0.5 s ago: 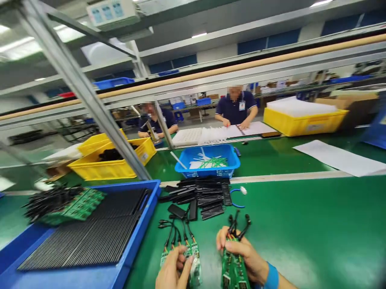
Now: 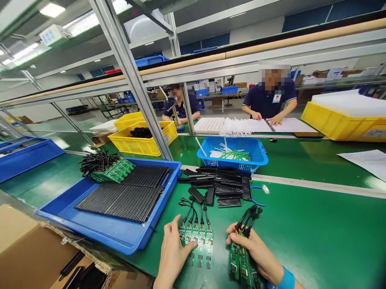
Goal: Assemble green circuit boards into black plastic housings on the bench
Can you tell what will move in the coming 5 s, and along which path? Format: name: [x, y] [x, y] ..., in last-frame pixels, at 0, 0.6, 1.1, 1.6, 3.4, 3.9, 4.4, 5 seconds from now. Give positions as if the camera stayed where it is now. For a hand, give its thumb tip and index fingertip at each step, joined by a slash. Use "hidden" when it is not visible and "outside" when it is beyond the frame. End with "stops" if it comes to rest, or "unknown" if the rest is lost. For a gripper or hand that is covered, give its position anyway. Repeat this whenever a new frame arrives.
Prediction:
bunch of green circuit boards with black cables: [242, 261] [243, 261] [241, 257] [247, 261] [248, 259] [248, 272] [252, 267] [246, 271]
panel of green circuit boards with cables: [198, 243] [196, 240] [192, 231] [216, 247] [226, 246] [224, 262] [227, 254] [234, 268]
left hand: [190, 239]/[179, 216] [190, 231]/[180, 210] [186, 202]/[182, 208] [208, 206]/[209, 204] unknown
right hand: [230, 233]/[229, 232] [230, 234]/[229, 234] [230, 233]/[230, 235] [238, 238]/[233, 234] [237, 235]/[229, 235] [234, 248]/[230, 241] [243, 234]/[237, 246] [239, 243]/[232, 242]

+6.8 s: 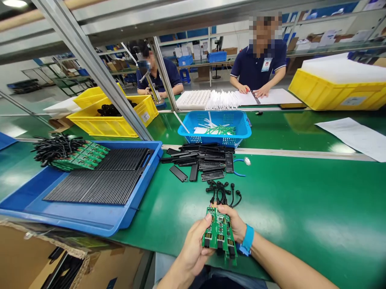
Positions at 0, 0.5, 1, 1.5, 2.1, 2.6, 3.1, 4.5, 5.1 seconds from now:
bunch of green circuit boards with black cables: [221, 231] [222, 232] [207, 241] [153, 200] [158, 185] [157, 176] stops
green circuit board with cable: hidden hidden hidden hidden hidden [226, 184] [216, 187] [210, 199] [209, 203]
black plastic housing: [179, 173] [179, 173] [179, 173] [179, 173] [179, 173] [179, 173] [178, 172] [212, 201] [208, 204]
left hand: [214, 214]/[210, 230] [216, 223]/[208, 253] [176, 233]/[191, 223] [124, 209]/[129, 197] [153, 198]/[154, 194] [185, 206]/[191, 194] [176, 180]/[187, 174] [207, 200]/[196, 183] [212, 199]/[194, 184]

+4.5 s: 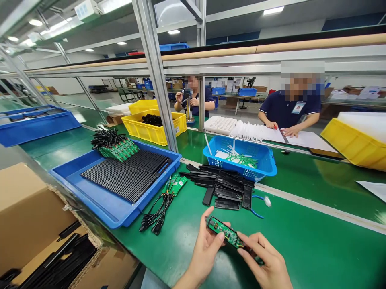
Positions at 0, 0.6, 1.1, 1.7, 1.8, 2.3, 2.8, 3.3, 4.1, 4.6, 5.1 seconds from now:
green circuit board with cable: [224, 232] [229, 235] [220, 225] [225, 229] [227, 230] [231, 249] [237, 265] [242, 250] [303, 256] [341, 260] [341, 260]
black plastic housing: [224, 234] [223, 237] [215, 227] [220, 231] [222, 233] [227, 251] [234, 266] [240, 250] [300, 257] [341, 261] [341, 261]
green circuit board with cable: hidden hidden hidden hidden hidden hidden hidden hidden hidden [179, 195] [237, 220]
left hand: [222, 231]/[211, 208] [227, 232]/[208, 208] [218, 225]/[207, 212] [219, 228]/[208, 216] [221, 230]/[209, 218] [228, 244]/[225, 220] [235, 265]/[240, 235] [242, 243]/[238, 225] [186, 208]/[190, 202] [185, 212]/[184, 210] [209, 198]/[206, 185]
right hand: [241, 250]/[236, 234] [230, 241]/[226, 254] [225, 252]/[231, 250] [234, 244]/[233, 258] [234, 244]/[229, 247] [235, 249]/[231, 249] [236, 252]/[231, 251] [254, 216]/[253, 220] unknown

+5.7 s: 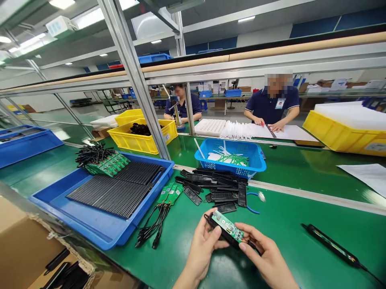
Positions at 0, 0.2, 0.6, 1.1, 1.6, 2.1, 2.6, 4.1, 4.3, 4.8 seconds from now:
green circuit board with cable: [227, 226] [227, 229] [227, 232] [226, 238] [216, 230] [218, 233] [220, 234] [230, 267] [228, 249] [225, 252]
black plastic housing: [222, 230] [226, 232] [227, 234] [226, 240] [216, 231] [218, 234] [219, 235] [229, 268] [228, 250] [226, 253]
left hand: [223, 228]/[217, 210] [221, 228]/[214, 209] [220, 228]/[207, 204] [228, 233]/[213, 211] [218, 225]/[208, 213] [219, 227]/[208, 213] [220, 230]/[210, 215] [234, 258]/[237, 237] [231, 238]/[225, 224] [219, 231]/[220, 232]
right hand: [239, 241]/[234, 226] [238, 245]/[234, 232] [241, 245]/[234, 231] [235, 244]/[226, 232] [230, 251]/[232, 249] [230, 248]/[238, 256] [231, 247]/[236, 255] [237, 243]/[237, 249] [255, 203]/[255, 209] [229, 243]/[227, 232]

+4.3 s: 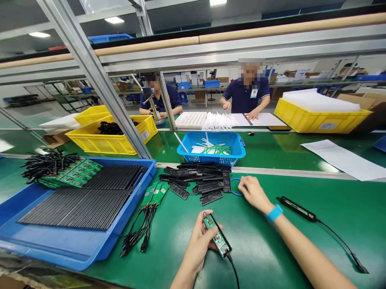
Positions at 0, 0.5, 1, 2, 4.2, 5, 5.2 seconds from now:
green circuit board with cable: [217, 235] [212, 240] [254, 234] [287, 205] hidden [288, 197] [288, 197]
black plastic housing: [217, 236] [212, 241] [254, 234] [287, 205] hidden [288, 198] [288, 198]
left hand: [218, 225]/[212, 213] [207, 221]/[208, 222] [179, 216]/[179, 207] unknown
right hand: [238, 188]/[239, 193] [217, 230]/[214, 220] [251, 224]/[249, 220] [291, 210]/[282, 200] unknown

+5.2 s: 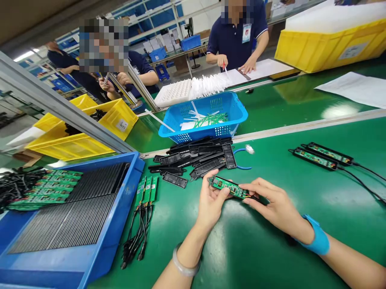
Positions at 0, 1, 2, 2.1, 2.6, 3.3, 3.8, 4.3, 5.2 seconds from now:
green circuit board with cable: [230, 189] [229, 194] [223, 191] [224, 191] [227, 193] [239, 222] [240, 225] [234, 196] [307, 172]
black plastic housing: [230, 190] [229, 195] [223, 192] [224, 192] [227, 194] [239, 223] [240, 226] [234, 197] [307, 173]
left hand: [231, 187]/[218, 173] [237, 191]/[216, 171] [227, 188]/[211, 171] [227, 188]/[210, 171] [230, 189]/[212, 169] [247, 219]/[246, 186] [247, 221]/[250, 192] [235, 195]/[225, 176] [148, 217]/[145, 212]
right hand: [245, 198]/[238, 188] [239, 200]/[228, 187] [240, 201]/[243, 209] [240, 201]/[237, 202] [240, 201]/[248, 213] [244, 205]/[237, 203] [243, 207]/[242, 212] [253, 148]/[254, 154] [264, 185]/[258, 173]

